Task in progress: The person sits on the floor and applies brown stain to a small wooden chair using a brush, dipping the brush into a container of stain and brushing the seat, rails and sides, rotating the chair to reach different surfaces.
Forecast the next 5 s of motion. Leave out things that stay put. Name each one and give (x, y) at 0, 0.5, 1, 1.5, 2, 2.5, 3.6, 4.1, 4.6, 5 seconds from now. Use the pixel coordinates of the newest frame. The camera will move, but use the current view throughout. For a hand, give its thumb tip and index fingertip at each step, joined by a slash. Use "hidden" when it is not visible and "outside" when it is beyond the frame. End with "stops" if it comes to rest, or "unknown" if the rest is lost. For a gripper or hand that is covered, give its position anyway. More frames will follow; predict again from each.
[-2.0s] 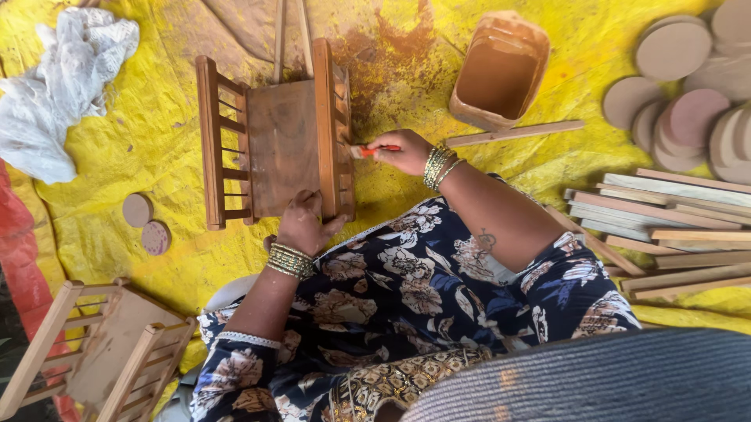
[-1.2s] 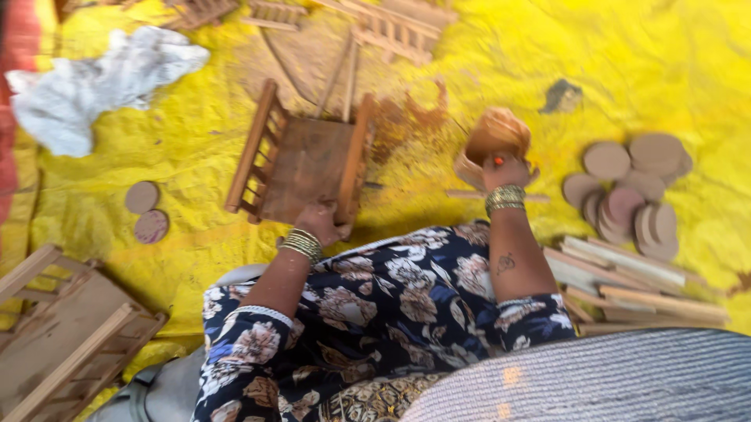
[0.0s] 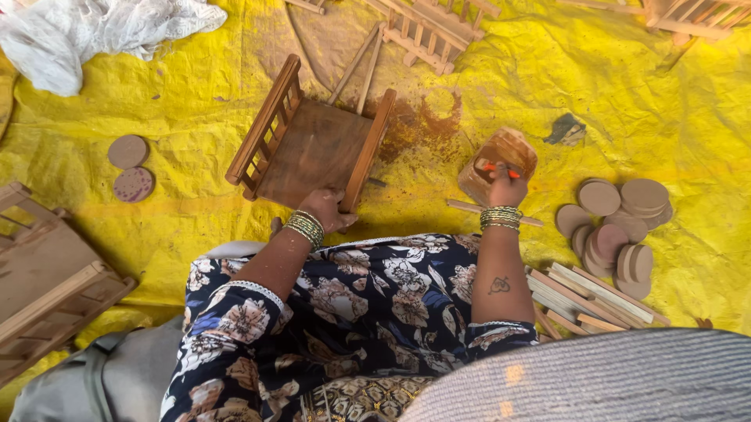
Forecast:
small stained wooden chair: (315, 150) (310, 153) (307, 154) (301, 157) (285, 167) stops
orange-handled paintbrush: (495, 169) (494, 172) (507, 177) (451, 168) (386, 162) (385, 171) (393, 164) (397, 159) (397, 161) (392, 154)
left hand: (356, 220)/(341, 192) (349, 222)/(334, 201) (343, 227)/(327, 204) (340, 225)/(316, 217) (316, 242)/(296, 238) (310, 243)/(291, 240) (309, 239)/(291, 235) (312, 238)/(295, 234) stops
right hand: (501, 155)/(500, 157) (502, 163)/(496, 165) (510, 160)/(501, 160) (483, 168)/(467, 170) (406, 154)/(396, 151) (406, 162)/(395, 159) (414, 157)/(408, 157) (418, 155)/(411, 152) (424, 156)/(418, 156) (416, 150)/(409, 151)

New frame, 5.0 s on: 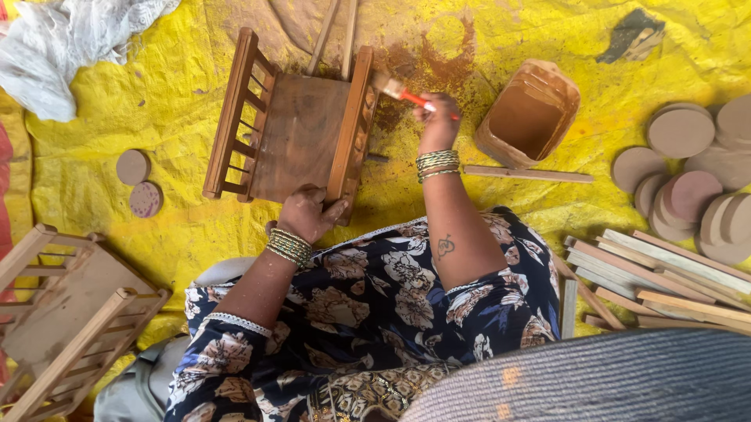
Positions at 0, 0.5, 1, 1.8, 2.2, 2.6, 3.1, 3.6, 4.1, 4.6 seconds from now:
orange-handled paintbrush: (411, 97) (401, 110) (414, 107) (394, 112) (400, 106) (407, 106) (396, 121) (397, 125) (395, 127) (388, 133)
right hand: (439, 86)/(430, 89) (423, 94)/(415, 98) (436, 94)/(427, 96) (401, 99)/(396, 104) (402, 102)/(397, 102) (414, 102)/(410, 99) (405, 108)/(398, 113) (407, 110)/(401, 116) (403, 116)/(396, 123) (396, 120)/(389, 124)

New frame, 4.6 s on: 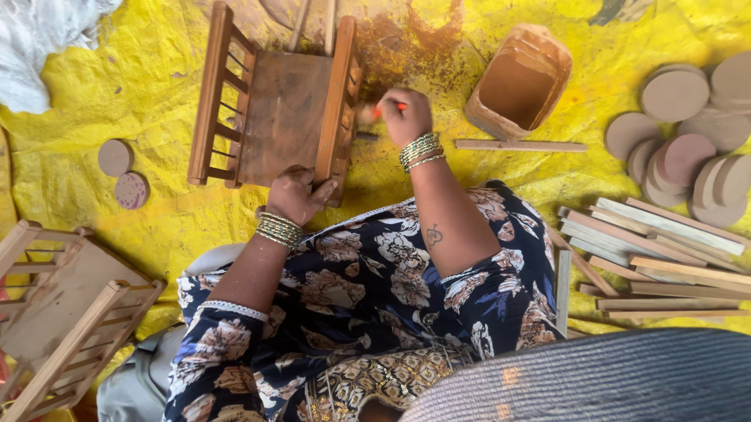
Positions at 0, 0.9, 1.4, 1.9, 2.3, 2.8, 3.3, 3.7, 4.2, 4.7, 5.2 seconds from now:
small stained wooden chair: (282, 114) (296, 95) (306, 92) (308, 93) (306, 93) (298, 95) (299, 95) (300, 94) (295, 100) (292, 97) (290, 80)
orange-handled paintbrush: (378, 111) (406, 91) (414, 85) (424, 90) (410, 107) (405, 101) (408, 95) (408, 116) (409, 117) (402, 117) (381, 142)
left hand: (333, 185)/(315, 183) (365, 153)/(343, 144) (384, 141)/(362, 128) (386, 141)/(370, 127) (382, 149)/(364, 135) (371, 151)/(357, 143) (371, 152)/(353, 136) (377, 161)/(350, 130) (367, 178)/(350, 137) (363, 174)/(348, 132) (356, 146)/(342, 113)
right hand: (386, 97)/(379, 102) (406, 92)/(404, 87) (410, 90)/(410, 76) (420, 88)/(419, 76) (410, 109)/(406, 98) (406, 104)/(403, 91) (406, 98)/(406, 87) (415, 103)/(407, 101) (412, 103)/(407, 102) (405, 102)/(400, 103) (385, 136)/(379, 132)

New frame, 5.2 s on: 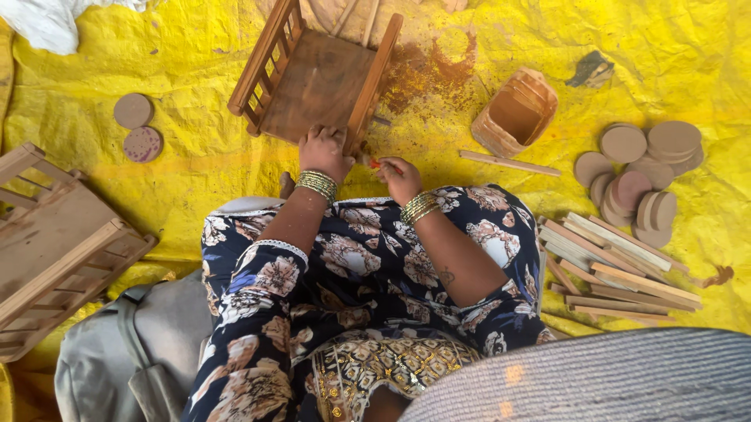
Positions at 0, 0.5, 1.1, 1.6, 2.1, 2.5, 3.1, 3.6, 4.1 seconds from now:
small stained wooden chair: (317, 84) (322, 84) (330, 86) (330, 86) (335, 87) (335, 87) (335, 87) (331, 87) (328, 88)
orange-handled paintbrush: (374, 163) (376, 173) (375, 176) (377, 168) (364, 171) (359, 171) (356, 158) (332, 155) (323, 157)
left hand: (351, 162)/(344, 130) (362, 157)/(355, 119) (338, 115)/(325, 98) (312, 96)/(302, 85) (287, 85)/(283, 76) (286, 86)/(282, 75) (286, 90)/(282, 80) (273, 96)/(272, 86) (270, 105)/(269, 94)
right hand: (379, 158)/(373, 154) (374, 174)/(369, 166) (383, 192)/(380, 179) (386, 195)/(382, 180) (376, 193)/(370, 177) (372, 190)/(366, 177) (363, 180)/(356, 164) (338, 179)/(330, 162) (326, 178)/(319, 158)

